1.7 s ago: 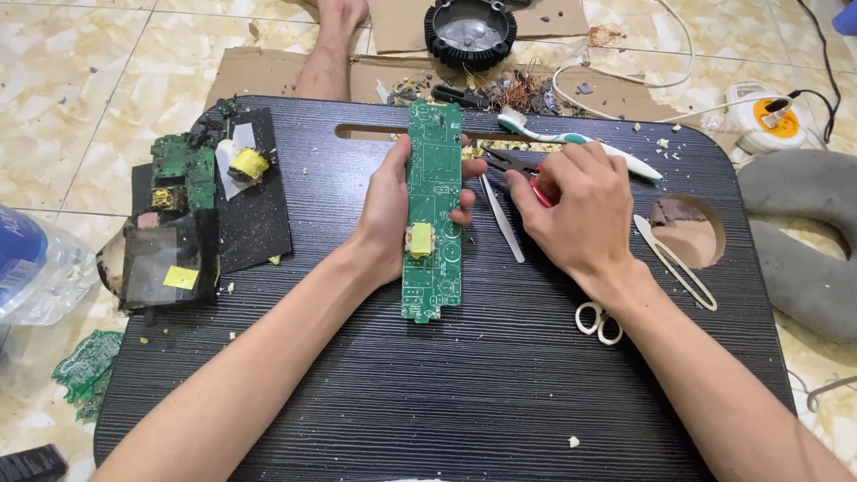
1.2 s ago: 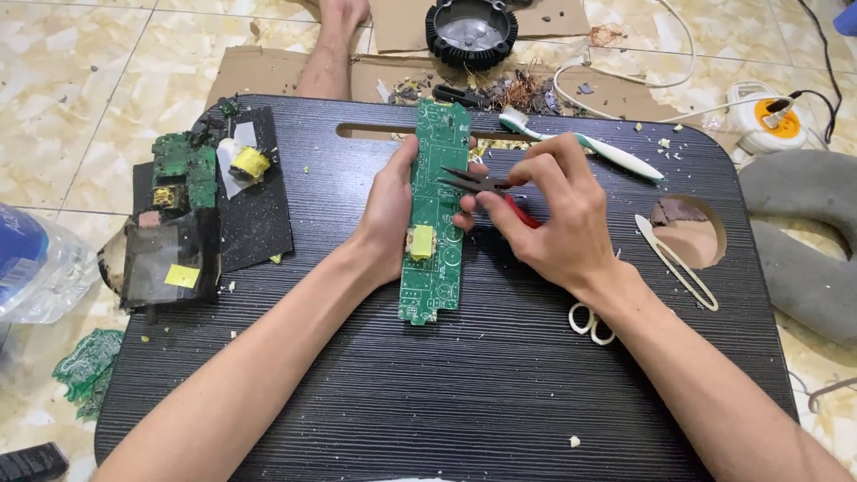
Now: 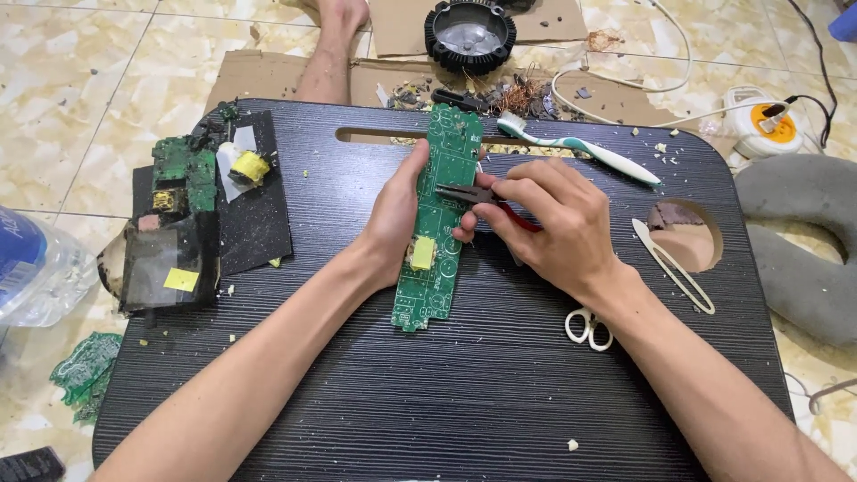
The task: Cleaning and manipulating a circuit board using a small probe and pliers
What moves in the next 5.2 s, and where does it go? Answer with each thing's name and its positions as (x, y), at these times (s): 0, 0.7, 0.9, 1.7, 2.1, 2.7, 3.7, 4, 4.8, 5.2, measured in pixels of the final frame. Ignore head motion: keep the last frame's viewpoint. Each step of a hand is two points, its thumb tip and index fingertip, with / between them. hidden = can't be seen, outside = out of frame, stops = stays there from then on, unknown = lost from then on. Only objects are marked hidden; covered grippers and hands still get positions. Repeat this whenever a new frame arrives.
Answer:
long green circuit board: (438, 217) (438, 218) (438, 217) (434, 229) (440, 216) (433, 221) (433, 223) (429, 230) (427, 236) (437, 221)
red-handled needle-nose pliers: (491, 201) (492, 202) (491, 202) (485, 207) (483, 200) (481, 202) (471, 199) (469, 205) (468, 208) (479, 202)
left hand: (417, 135)/(479, 149) (422, 135)/(483, 149) (422, 139)/(485, 156) (425, 147)/(486, 162) (424, 138)/(485, 159) (420, 141)/(482, 162) (422, 146)/(485, 166) (424, 150)/(484, 168) (433, 141)/(491, 181) (430, 132)/(484, 180)
right hand: (479, 199)/(494, 189) (478, 199)/(493, 191) (476, 201)/(492, 198) (477, 210)/(492, 209) (477, 202)/(499, 207) (469, 203)/(478, 190) (475, 200)/(456, 183) (480, 203)/(460, 190) (476, 211)/(460, 195) (485, 205)/(476, 194)

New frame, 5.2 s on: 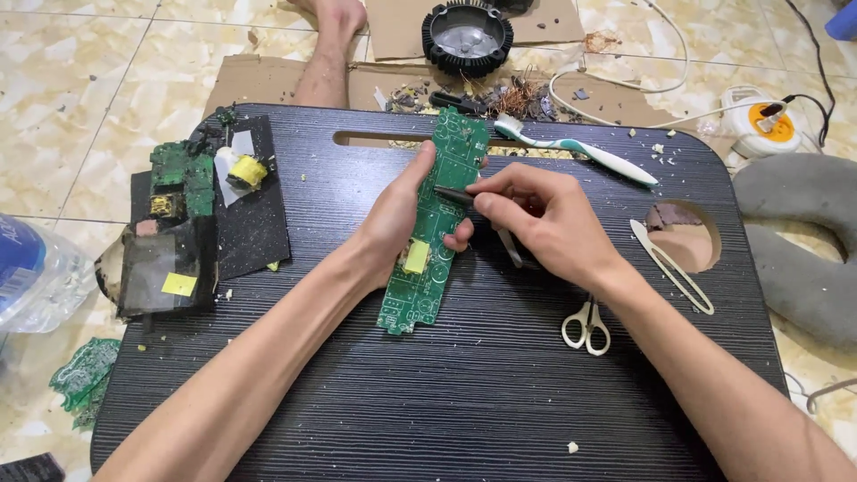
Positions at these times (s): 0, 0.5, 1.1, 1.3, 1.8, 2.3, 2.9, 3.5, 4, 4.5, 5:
red-handled needle-nose pliers: (475, 202) (467, 208) (463, 198) (468, 203) (466, 193) (469, 206) (466, 208) (512, 173) (502, 174) (501, 175) (493, 174)
left hand: (425, 133)/(480, 180) (426, 138)/(483, 181) (399, 141)/(469, 155) (409, 141)/(474, 157) (400, 133)/(467, 148) (413, 143)/(476, 163) (408, 141)/(472, 156) (381, 136)/(444, 136) (386, 143)/(452, 142) (402, 149)/(463, 165) (412, 148)/(469, 174)
right hand: (481, 204)/(472, 194) (470, 206)/(466, 201) (457, 204)/(453, 205) (468, 202)/(469, 206) (465, 201)/(466, 205) (474, 206)/(474, 206) (467, 208)/(473, 211) (498, 164)/(530, 174) (500, 162)/(539, 196) (483, 173)/(525, 177) (486, 170)/(507, 171)

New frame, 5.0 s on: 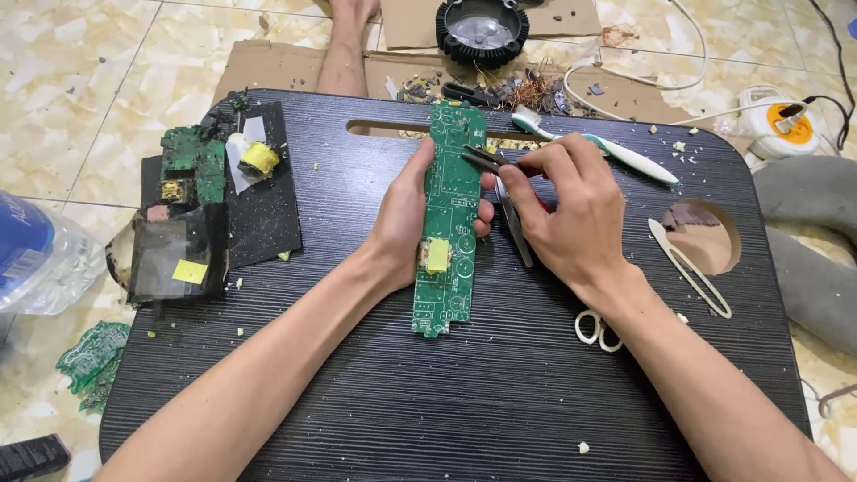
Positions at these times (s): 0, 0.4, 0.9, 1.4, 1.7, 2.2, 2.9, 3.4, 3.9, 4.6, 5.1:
long green circuit board: (450, 218) (449, 219) (448, 223) (448, 224) (437, 232) (441, 223) (433, 227) (439, 218) (431, 226) (441, 227) (441, 222)
left hand: (427, 140)/(484, 168) (426, 134)/(483, 167) (434, 142)/(488, 189) (433, 137)/(488, 181) (435, 147)/(481, 177) (432, 134)/(485, 168) (433, 139)/(479, 174) (435, 136)/(480, 182) (431, 136)/(482, 170) stops
right hand: (502, 165)/(524, 166) (501, 164)/(525, 163) (512, 165)/(533, 176) (509, 170)/(535, 179) (507, 183)/(525, 178) (508, 178)/(531, 178) (505, 180)/(520, 182) (509, 182)/(524, 192) (506, 185)/(523, 184) (511, 180)/(527, 177) (510, 182)/(529, 177)

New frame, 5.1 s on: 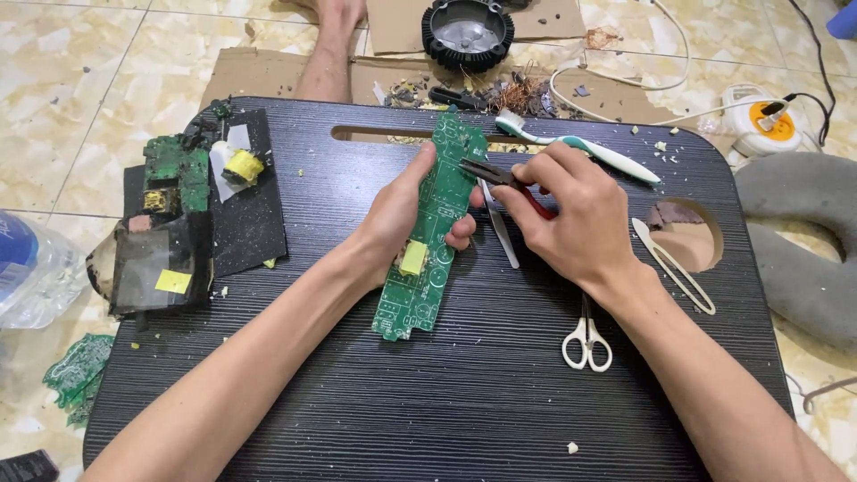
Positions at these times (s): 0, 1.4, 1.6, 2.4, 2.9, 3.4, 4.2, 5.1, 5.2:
long green circuit board: (433, 225) (436, 229) (434, 228) (431, 231) (415, 237) (428, 231) (427, 239) stops
right hand: (500, 184)/(519, 179) (507, 176)/(544, 186) (504, 178)/(547, 199) (509, 182)/(525, 177) (504, 190)/(523, 181) (507, 187)/(522, 178) (502, 193)/(524, 190) stops

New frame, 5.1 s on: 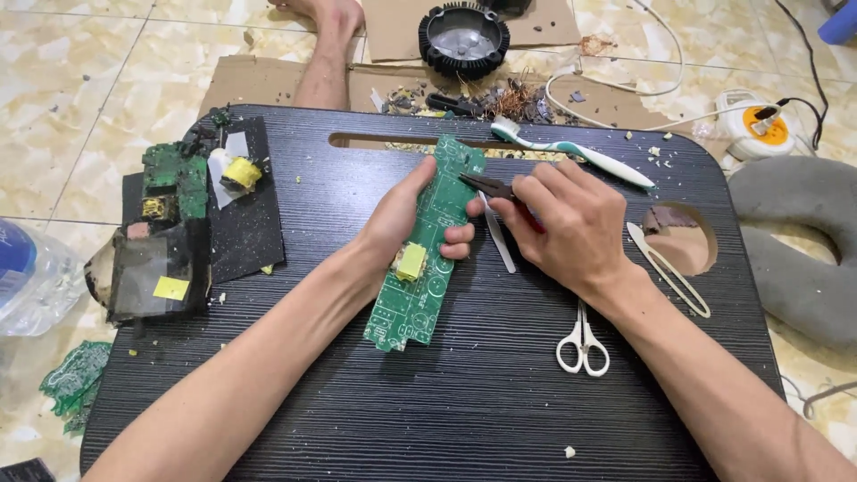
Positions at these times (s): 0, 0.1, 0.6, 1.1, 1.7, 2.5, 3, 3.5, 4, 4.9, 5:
red-handled needle-nose pliers: (509, 191) (509, 192) (518, 189) (507, 182) (512, 187) (529, 163) (527, 162) (509, 186) (519, 177) (507, 190) (504, 191)
right hand: (496, 196)/(517, 194) (499, 194)/(518, 191) (500, 193)/(515, 187) (502, 182)/(514, 186) (502, 188)/(515, 187) (515, 158)/(547, 150) (513, 161)/(556, 192) (492, 185)/(525, 182) (505, 174)/(536, 179) (487, 193)/(515, 191) (489, 196)/(521, 194)

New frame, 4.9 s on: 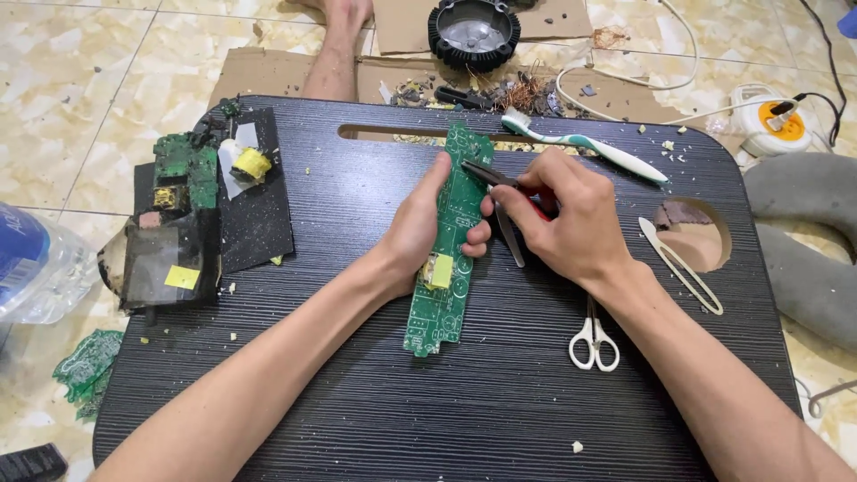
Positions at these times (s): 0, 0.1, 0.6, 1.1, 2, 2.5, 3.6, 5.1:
right hand: (493, 189)/(522, 186) (496, 191)/(528, 189) (499, 193)/(525, 200) (503, 195)/(522, 202) (504, 192)/(518, 195) (500, 193)/(542, 204) (499, 191)/(527, 202) (503, 191)/(520, 202)

